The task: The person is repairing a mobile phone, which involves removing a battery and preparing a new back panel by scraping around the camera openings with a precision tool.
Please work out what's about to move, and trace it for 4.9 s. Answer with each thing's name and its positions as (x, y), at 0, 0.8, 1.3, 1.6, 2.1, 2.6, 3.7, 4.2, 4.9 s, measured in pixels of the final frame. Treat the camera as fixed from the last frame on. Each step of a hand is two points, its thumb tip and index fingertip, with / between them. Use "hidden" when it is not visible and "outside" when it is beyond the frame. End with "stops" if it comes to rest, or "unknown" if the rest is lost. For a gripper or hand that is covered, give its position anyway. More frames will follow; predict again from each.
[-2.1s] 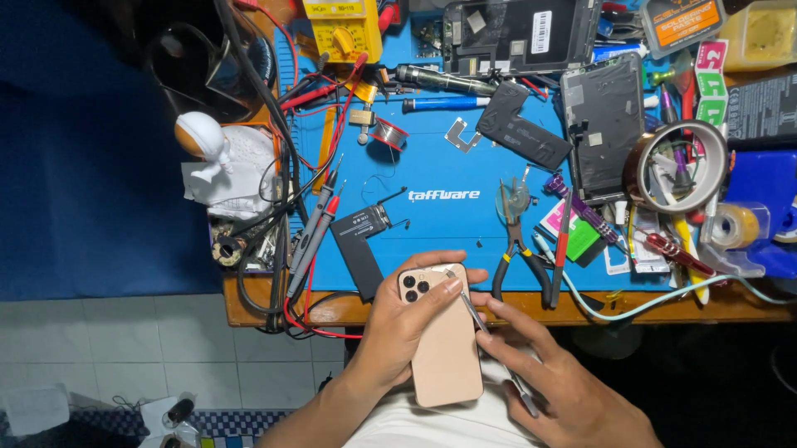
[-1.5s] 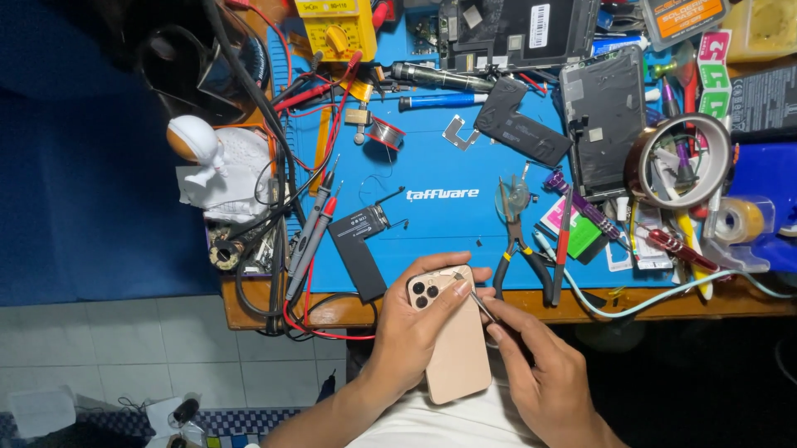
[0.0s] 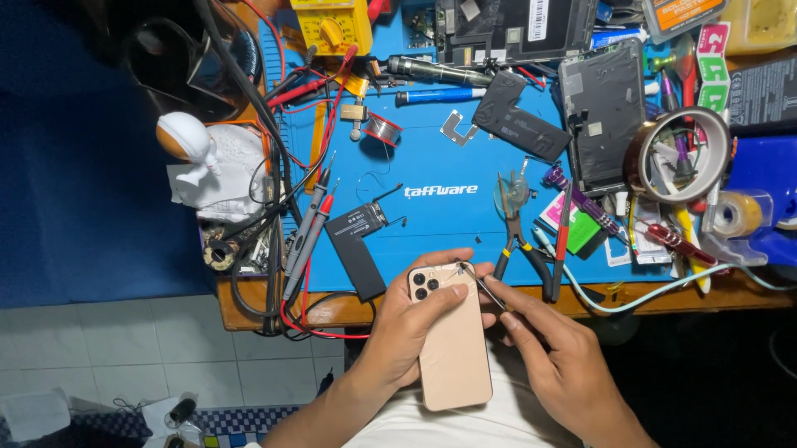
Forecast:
gold phone with cracked back: (451, 336) (449, 338) (447, 334) (445, 335) (443, 337) (442, 341) (437, 355) (421, 339) (371, 332)
thin metal pry tool: (511, 316) (503, 272) (485, 262) (496, 251) (494, 256) (500, 249) (485, 269) (493, 247) outside
left hand: (467, 286)/(471, 251) (454, 299)/(474, 262) (452, 298)/(469, 261) (449, 298)/(474, 261) (451, 297)/(479, 263) (456, 309)/(478, 252) (458, 319)/(460, 254) (431, 290)/(451, 258) (351, 277)/(370, 250)
right hand: (508, 325)/(493, 280) (477, 289)/(486, 269) (474, 270)/(477, 269) (479, 263)/(484, 271) (474, 271)/(478, 273) (478, 277)/(483, 281) (475, 278)/(469, 254) (487, 255)/(478, 237) outside

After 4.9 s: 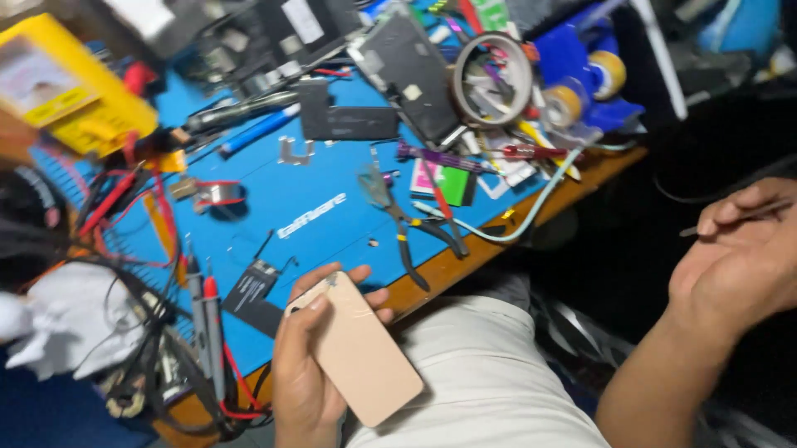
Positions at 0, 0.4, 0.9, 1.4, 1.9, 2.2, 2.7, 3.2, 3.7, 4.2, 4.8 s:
gold phone with cracked back: (356, 348) (362, 349) (430, 344) (438, 331) (435, 332) (434, 334) (434, 330) (434, 353) (442, 356) (430, 347) (427, 343)
thin metal pry tool: (747, 214) (693, 235) (505, 308) (492, 277) (479, 278) (483, 269) (481, 257) (489, 273) (493, 275) (511, 239) (513, 252)
left hand: (324, 300)/(337, 269) (297, 279)/(350, 266) (392, 269)/(451, 262) (395, 264)/(449, 252) (391, 262)/(443, 253) (392, 262)/(451, 252) (394, 260)/(448, 252) (422, 273)/(466, 278) (435, 276)/(476, 286) (401, 266)/(454, 270) (411, 267)/(444, 266)
right hand: (790, 200)/(755, 201) (718, 222)/(672, 206) (501, 306)/(483, 276) (460, 282)/(459, 255) (443, 282)/(443, 255) (441, 278)/(442, 260) (444, 270)/(449, 272) (460, 295)/(458, 285) (472, 297)/(472, 295) (481, 244)/(492, 237) (496, 262)/(480, 232)

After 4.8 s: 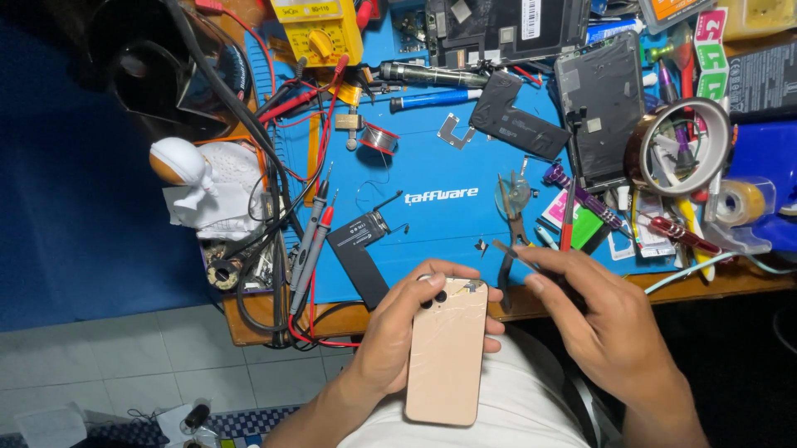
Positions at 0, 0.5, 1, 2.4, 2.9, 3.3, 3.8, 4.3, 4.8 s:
gold phone with cracked back: (446, 352) (450, 349) (450, 347) (455, 356) (445, 345) (442, 345) (443, 359) (420, 269) (411, 237)
thin metal pry tool: (550, 279) (536, 316) (537, 317) (541, 321) (550, 298) (545, 280) (540, 314) (516, 327) (548, 322)
left hand: (442, 275)/(474, 278) (471, 302)/(475, 278) (478, 296)/(476, 279) (488, 320)/(486, 296) (465, 304)/(472, 277) (457, 306)/(466, 276) (418, 243)/(482, 260) (283, 333)/(371, 187) (270, 223)/(383, 160)
right hand: (531, 285)/(519, 251) (522, 327)/(514, 296) (516, 324)/(504, 293) (523, 302)/(486, 280) (524, 293)/(497, 241) (520, 283)/(511, 250) (504, 313)/(485, 303) (494, 289)/(494, 276) (520, 305)/(511, 290)

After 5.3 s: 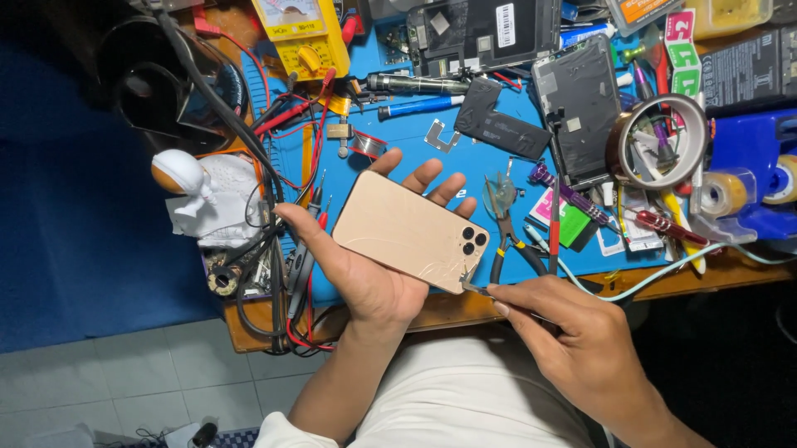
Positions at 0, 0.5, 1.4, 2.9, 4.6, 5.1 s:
gold phone with cracked back: (410, 233) (412, 232) (408, 231) (410, 239) (405, 246) (378, 274)
left hand: (280, 212)/(397, 157) (295, 188)/(411, 154) (288, 205)/(399, 160) (284, 211)/(401, 164) (274, 249)/(368, 185) (244, 311)/(329, 226)
right hand: (499, 315)/(491, 291) (496, 308)/(479, 293) (493, 307)/(483, 282) (497, 311)/(484, 292) (508, 292)/(479, 267) unknown

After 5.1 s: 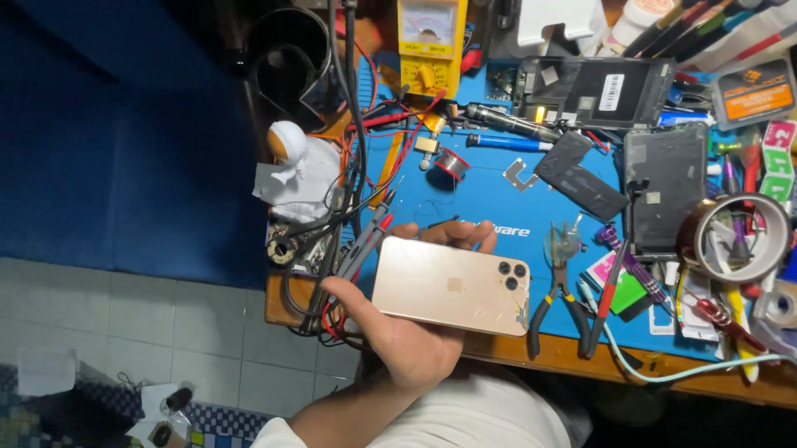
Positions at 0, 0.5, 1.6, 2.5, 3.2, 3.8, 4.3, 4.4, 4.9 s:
gold phone with cracked back: (451, 286) (439, 299) (490, 355) (489, 371) (487, 374) (487, 376) (488, 381) stops
thin metal pry tool: hidden hidden (607, 345) (607, 367) (603, 361) (606, 361) (607, 371) stops
left hand: (322, 290)/(418, 232) (310, 325)/(398, 255) (491, 280)/(545, 293) (500, 302)/(545, 313) (503, 302)/(551, 319) (506, 304)/(555, 322) (512, 313)/(557, 332) stops

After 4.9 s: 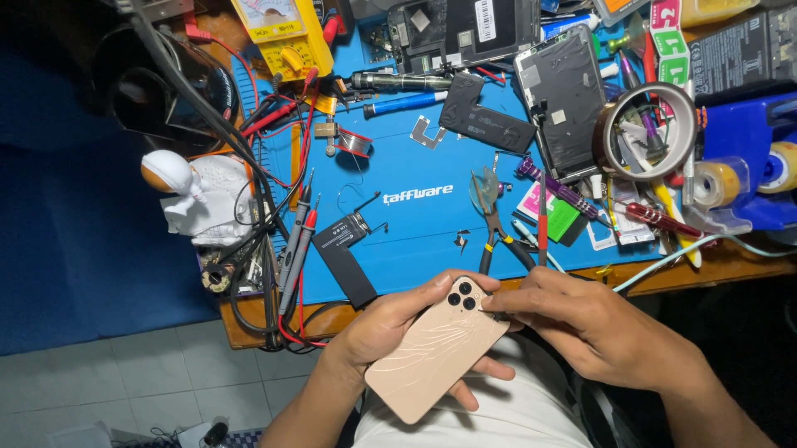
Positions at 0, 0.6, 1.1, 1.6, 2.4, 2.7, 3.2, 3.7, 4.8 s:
gold phone with cracked back: (437, 350) (434, 349) (429, 347) (414, 337) (391, 324) (387, 316) (396, 316) (413, 326) (417, 337)
thin metal pry tool: (546, 315) (546, 320) (541, 316) (541, 305) (543, 288) (531, 285) (545, 270) (558, 260) (594, 233)
pliers with black and yellow handles: (493, 221) (493, 221) (493, 221) (493, 221) (495, 218) (502, 213) (517, 215) (521, 202) (521, 202)
red-handled tweezers: (543, 228) (543, 228) (543, 228) (543, 228) (543, 228) (548, 221) (572, 214) (577, 206) (577, 206)
gold back glass shard: hidden hidden (492, 300) (463, 245) stops
left hand: (449, 275)/(498, 284) (442, 272)/(496, 285) (437, 272)/(489, 283) (407, 267)/(455, 265) (376, 256)/(423, 245) (367, 252)/(416, 238) (378, 247)/(428, 234) (399, 261)/(452, 243) (414, 279)/(469, 257)
right hand: (529, 321)/(486, 306) (519, 312)/(487, 300) (510, 306)/(483, 291) (513, 290)/(484, 250) (504, 280)/(497, 236) (494, 273)/(499, 236) (517, 258)/(522, 221) (552, 272)/(568, 208) (554, 263)/(535, 259)

